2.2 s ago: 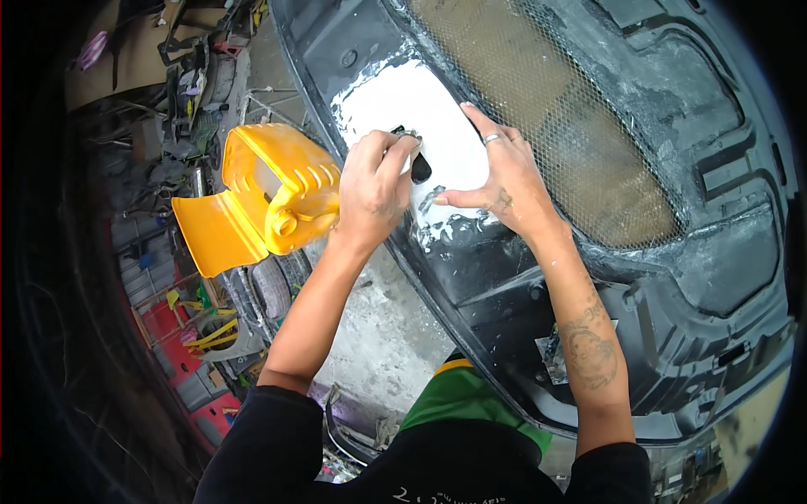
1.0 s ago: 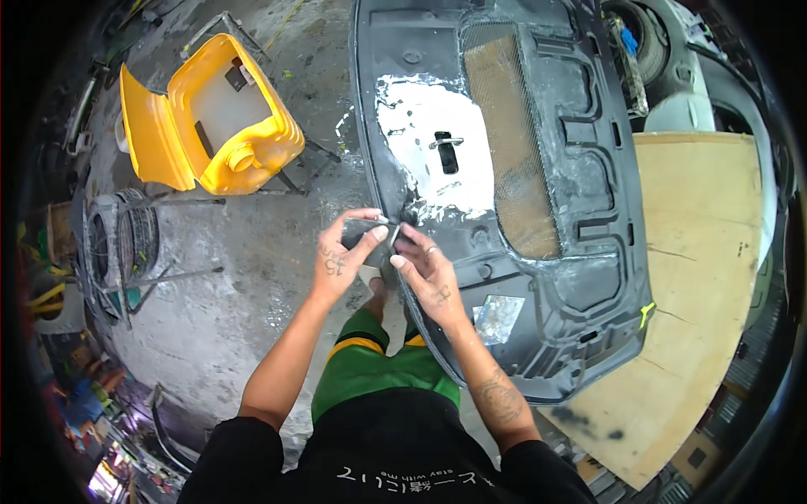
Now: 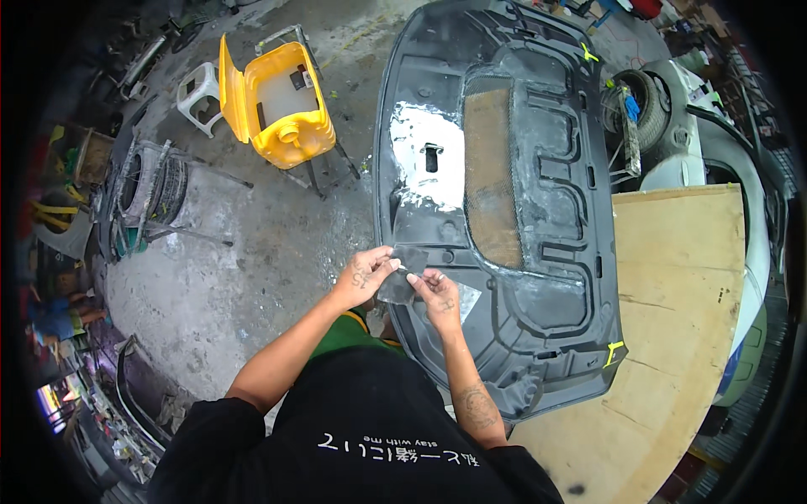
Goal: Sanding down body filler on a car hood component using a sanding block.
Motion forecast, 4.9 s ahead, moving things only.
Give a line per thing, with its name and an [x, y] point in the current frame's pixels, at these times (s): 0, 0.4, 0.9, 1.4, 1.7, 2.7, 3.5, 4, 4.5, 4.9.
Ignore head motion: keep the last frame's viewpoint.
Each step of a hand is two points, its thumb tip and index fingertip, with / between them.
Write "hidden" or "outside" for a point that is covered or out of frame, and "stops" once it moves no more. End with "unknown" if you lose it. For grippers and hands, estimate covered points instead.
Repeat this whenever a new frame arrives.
dark sanding block wrapped in sandpaper: [400, 280] [403, 296] [363, 250] [378, 240] [376, 216] [378, 214] [379, 208] [378, 213] [362, 226] [367, 224]
left hand: [396, 262]/[393, 259] [402, 277]/[401, 271] [350, 231]/[347, 231] [373, 232]/[370, 231] [361, 200]/[361, 201] [382, 219]/[386, 209] [376, 209]/[378, 200] [378, 211]/[363, 204] [361, 222]/[368, 210] [366, 206]/[380, 216]
right hand: [409, 276]/[417, 267] [413, 294]/[420, 288] [377, 251]/[386, 253] [380, 236]/[397, 230] [388, 224]/[411, 213] [388, 219]/[392, 215] [385, 210]/[386, 204] [376, 227]/[381, 223] [369, 232]/[371, 228] [381, 225]/[382, 221]

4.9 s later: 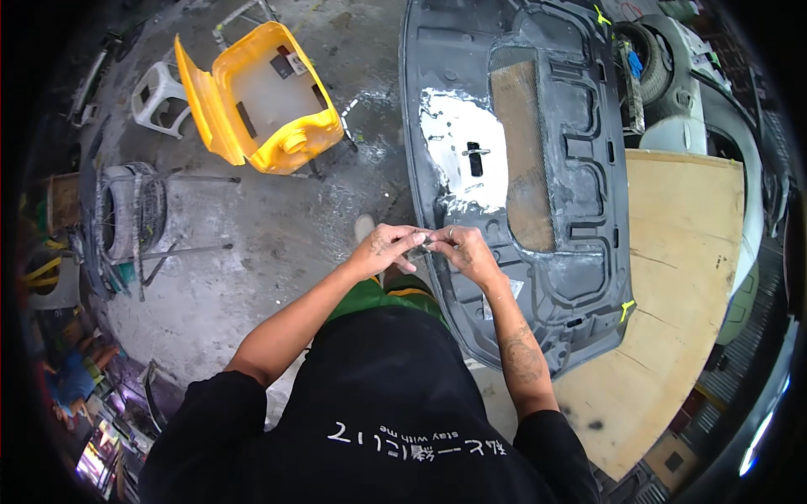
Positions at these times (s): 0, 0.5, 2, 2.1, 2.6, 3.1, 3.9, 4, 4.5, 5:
dark sanding block wrapped in sandpaper: [420, 243] [441, 154] [459, 227] [461, 230] [414, 196] [399, 198] [445, 126] [445, 128] [442, 133] [459, 129]
left hand: [420, 229]/[431, 231] [445, 160]/[444, 146] [459, 244]/[438, 201] [450, 247]/[454, 212] [420, 198]/[422, 192] [404, 195]/[385, 199] [449, 149]/[465, 129] [448, 147]/[466, 132] [443, 149]/[464, 139] [445, 146]/[470, 145]
right hand: [434, 243]/[434, 237] [474, 139]/[480, 144] [473, 223]/[478, 217] [476, 231]/[483, 222] [486, 164]/[485, 154] [466, 135]/[470, 104] [495, 146]/[507, 137] [495, 146]/[509, 137] [491, 147]/[504, 138] [502, 151]/[502, 149]

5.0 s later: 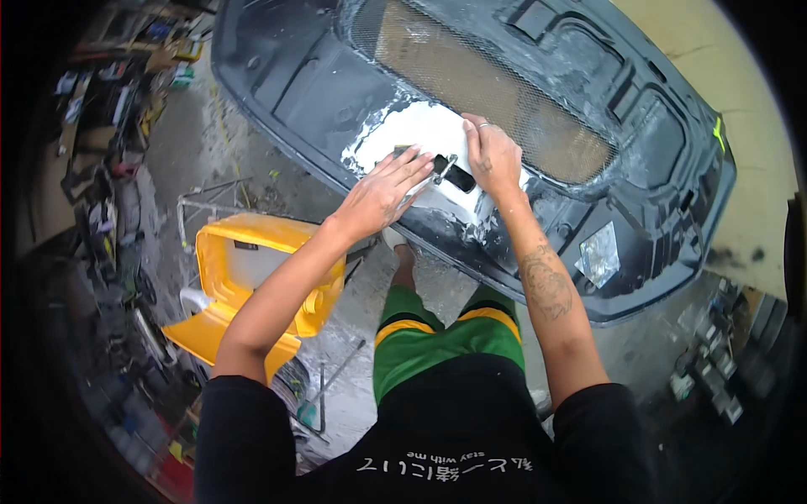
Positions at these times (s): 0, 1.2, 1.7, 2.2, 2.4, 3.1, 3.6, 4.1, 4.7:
dark sanding block wrapped in sandpaper: [409, 157] [412, 147] [412, 149] [397, 126] [411, 142] [399, 148] [422, 152] [410, 159] [405, 151]
left hand: [415, 187]/[435, 161] [415, 177]/[436, 153] [416, 181]/[441, 159] [409, 155]/[430, 131] [415, 173]/[438, 152] [399, 170]/[421, 156] [406, 174]/[430, 167] [404, 172]/[415, 161] [406, 173]/[431, 152]
right hand: [469, 125]/[469, 118] [463, 118]/[484, 125] stops

